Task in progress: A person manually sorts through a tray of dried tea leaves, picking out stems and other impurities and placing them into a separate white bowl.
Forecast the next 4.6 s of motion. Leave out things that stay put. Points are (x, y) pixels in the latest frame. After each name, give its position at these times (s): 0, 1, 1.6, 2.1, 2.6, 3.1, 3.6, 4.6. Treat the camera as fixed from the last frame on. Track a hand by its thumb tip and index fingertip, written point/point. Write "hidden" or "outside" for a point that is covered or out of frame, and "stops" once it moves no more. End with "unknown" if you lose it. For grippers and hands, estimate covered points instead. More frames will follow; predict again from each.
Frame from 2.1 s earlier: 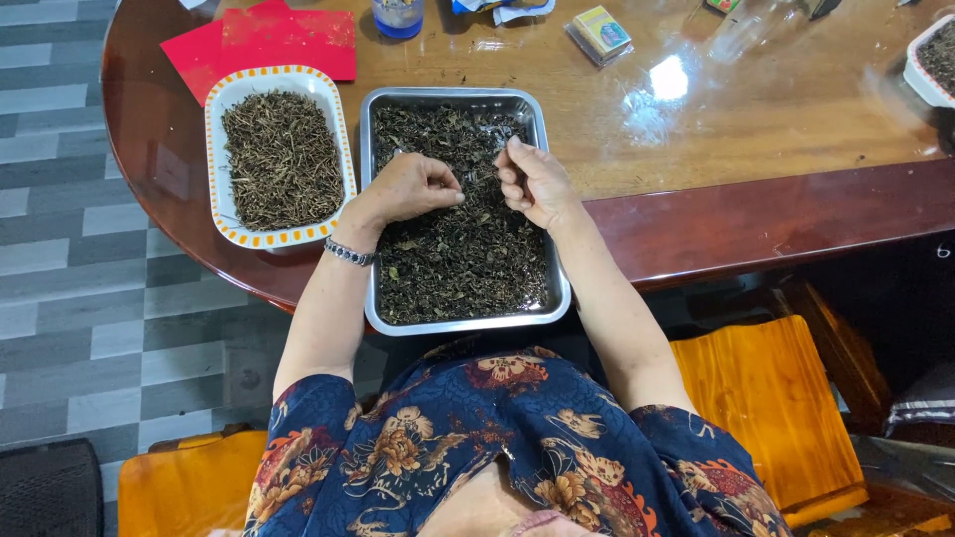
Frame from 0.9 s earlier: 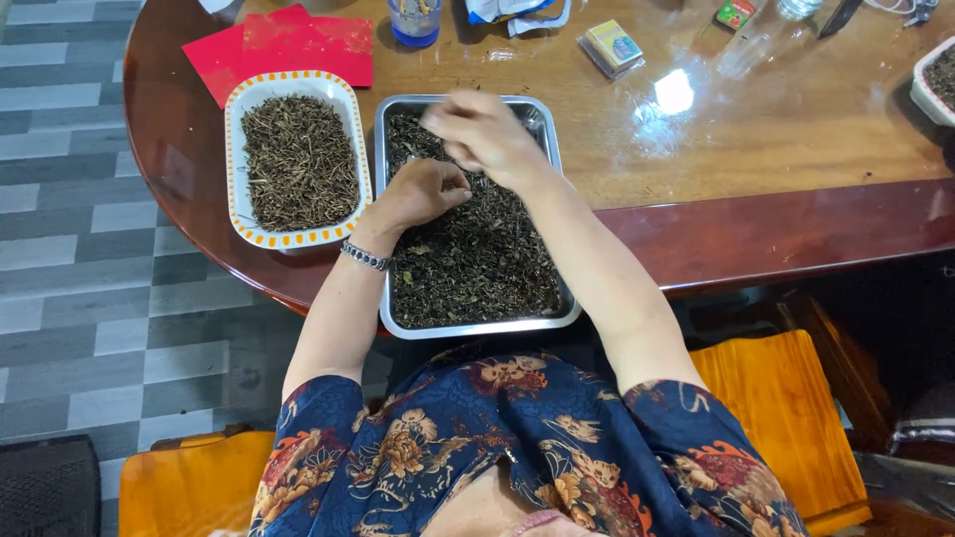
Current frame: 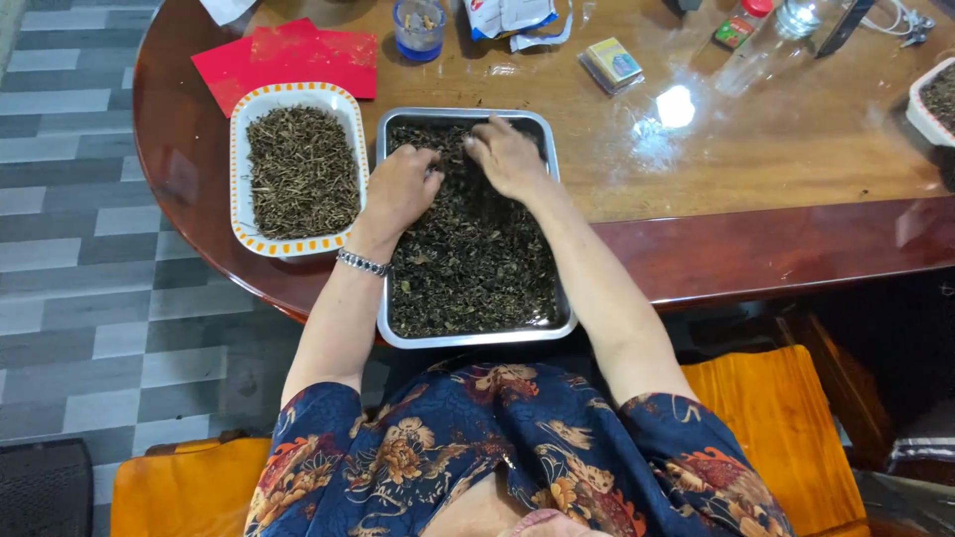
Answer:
left hand: (441, 176)/(439, 161) (447, 196)/(446, 187) (429, 161)/(436, 148) (431, 161)/(437, 147) (425, 158)/(438, 147) (440, 174)/(441, 169) (444, 206)/(443, 206) (448, 145)/(445, 157)
right hand: (466, 139)/(469, 132) (487, 121)/(477, 139) (489, 134)/(489, 142) (486, 198)/(462, 208) (463, 191)/(454, 179) (464, 167)/(464, 161) (462, 157)/(463, 154) (489, 126)/(491, 132)

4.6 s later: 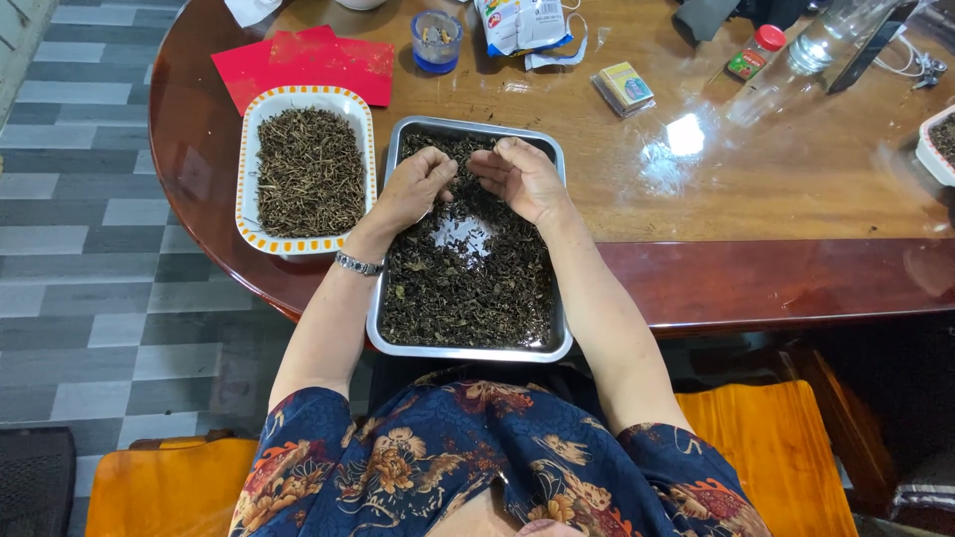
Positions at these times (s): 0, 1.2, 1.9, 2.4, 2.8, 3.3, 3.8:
left hand: (454, 159)/(451, 171) (441, 153)/(444, 145) (436, 150)/(440, 138) (445, 176)/(446, 176) (435, 201)/(433, 196) (442, 180)/(437, 180) (446, 176)/(446, 175)
right hand: (496, 142)/(498, 149) (478, 160)/(477, 169) (467, 198)/(485, 202) (478, 177)/(484, 186) (510, 154)/(513, 145) (493, 180)/(495, 177) (497, 163)/(498, 166)

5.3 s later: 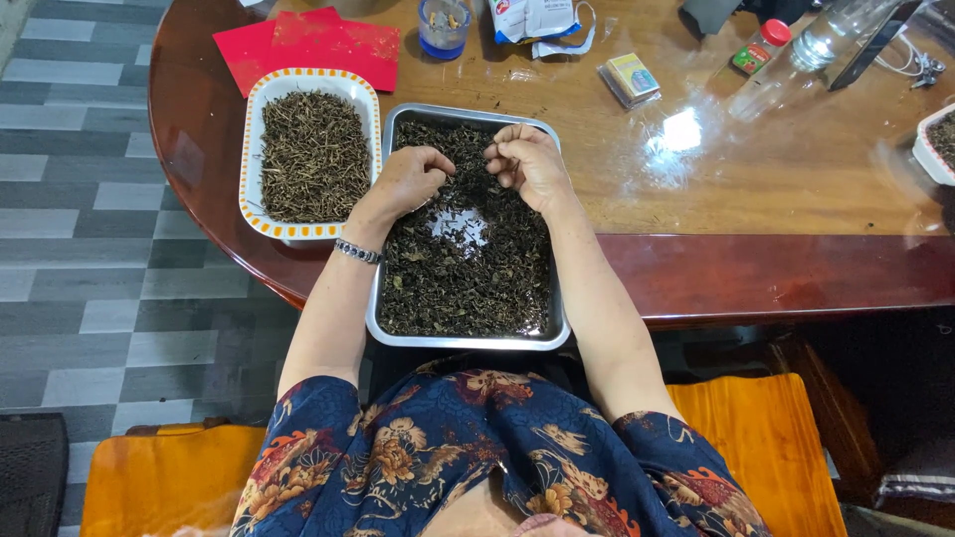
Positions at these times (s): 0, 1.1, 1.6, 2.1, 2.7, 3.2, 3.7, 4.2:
left hand: (435, 178)/(454, 171) (446, 148)/(448, 138) (446, 149)/(450, 139) (461, 170)/(466, 149) (453, 174)/(460, 162) (455, 172)/(460, 157) (468, 159)/(467, 154) (447, 144)/(444, 146)
right hand: (499, 145)/(498, 139) (454, 179)/(451, 173) (466, 156)/(463, 154) (479, 143)/(486, 149) (471, 180)/(476, 174) (481, 151)/(480, 162) (469, 158)/(475, 173) (478, 188)/(481, 180)

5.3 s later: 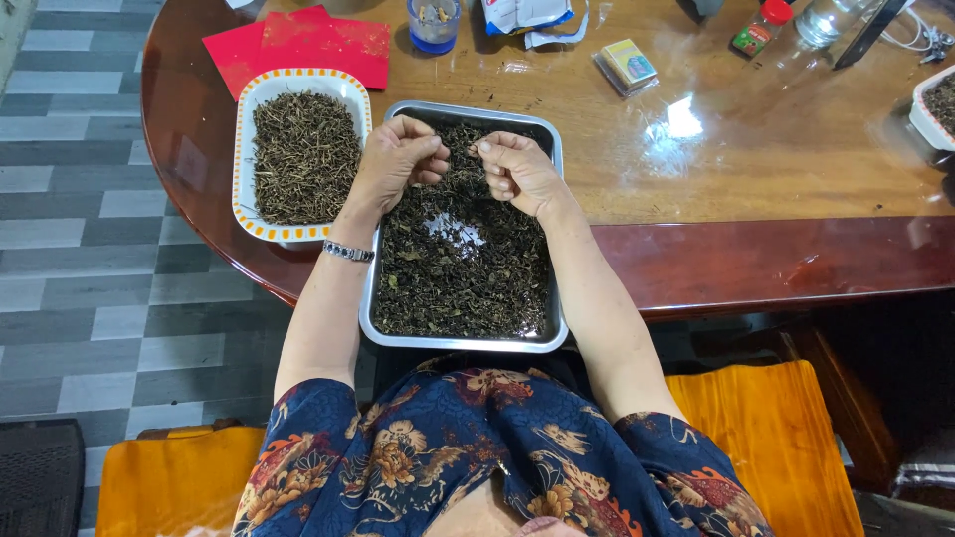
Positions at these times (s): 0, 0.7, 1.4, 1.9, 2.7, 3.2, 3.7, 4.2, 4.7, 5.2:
left hand: (441, 139)/(431, 134) (437, 136)/(437, 140) (434, 136)/(435, 121) (458, 157)/(457, 140) (424, 126)/(419, 125) (422, 127)/(418, 125) (445, 169)/(450, 163) (438, 191)/(441, 188) (444, 145)/(446, 149) (428, 141)/(426, 130)
right hand: (479, 145)/(482, 146) (488, 137)/(481, 144) (470, 187)/(470, 182) (473, 155)/(477, 160) (471, 155)/(474, 153) (451, 185)/(449, 183) (483, 151)/(480, 143) (453, 176)/(447, 164) (479, 136)/(479, 135) (468, 184)/(464, 176)

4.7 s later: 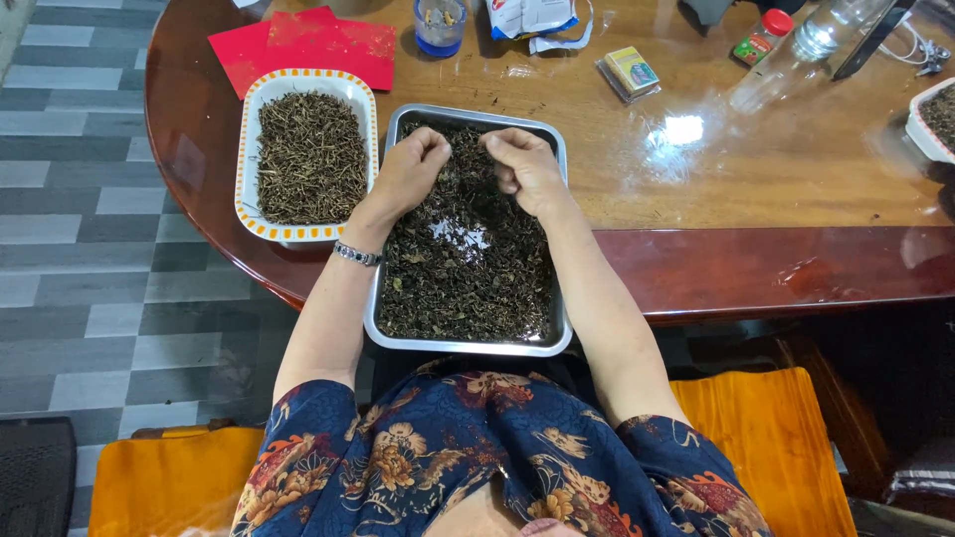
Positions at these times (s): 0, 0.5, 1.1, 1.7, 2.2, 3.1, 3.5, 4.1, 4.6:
left hand: (449, 147)/(450, 151) (433, 142)/(431, 132) (444, 142)/(442, 134) (437, 130)/(442, 140) (436, 131)/(440, 138) (443, 151)/(446, 144) (458, 146)/(464, 137) (453, 156)/(450, 144) (447, 160)/(448, 145)
right hand: (483, 139)/(484, 137) (471, 186)/(467, 178) (482, 160)/(481, 154) (412, 222)/(416, 223) (450, 188)/(450, 183) (446, 163)/(449, 160) (468, 145)/(475, 154) (468, 169)/(475, 168) (466, 178)/(467, 168)

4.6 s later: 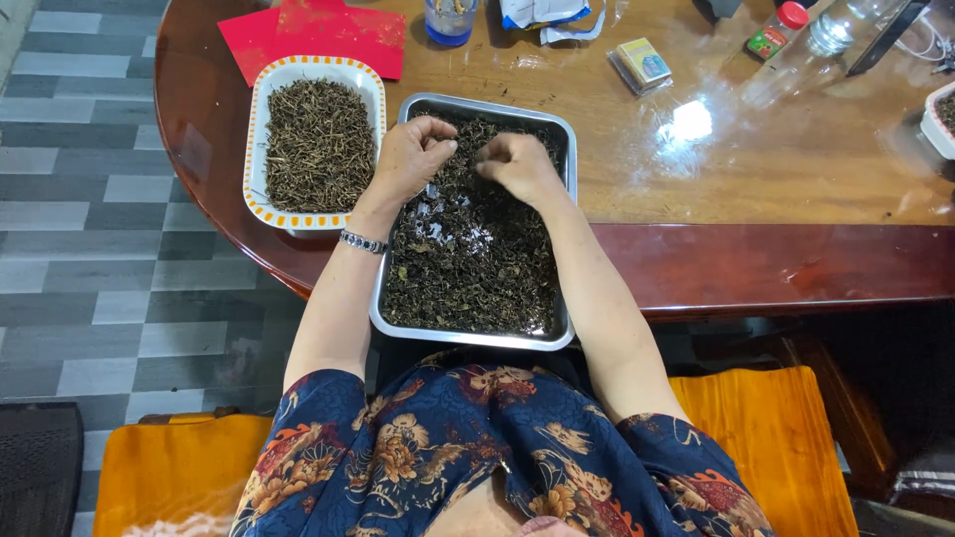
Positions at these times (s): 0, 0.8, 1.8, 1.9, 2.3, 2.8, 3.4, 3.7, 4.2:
left hand: (455, 149)/(457, 134) (458, 149)/(461, 139) (434, 109)/(444, 114) (437, 111)/(446, 116) (444, 120)/(453, 117) (447, 124)/(455, 118) (450, 128)/(454, 122) stops
right hand: (474, 168)/(475, 158) (488, 133)/(489, 137) (414, 181)/(426, 152) (414, 175)/(431, 167) (480, 151)/(485, 150) (431, 209)/(432, 201) (522, 157)/(527, 151) (495, 168)/(491, 163) (465, 166)/(462, 157)

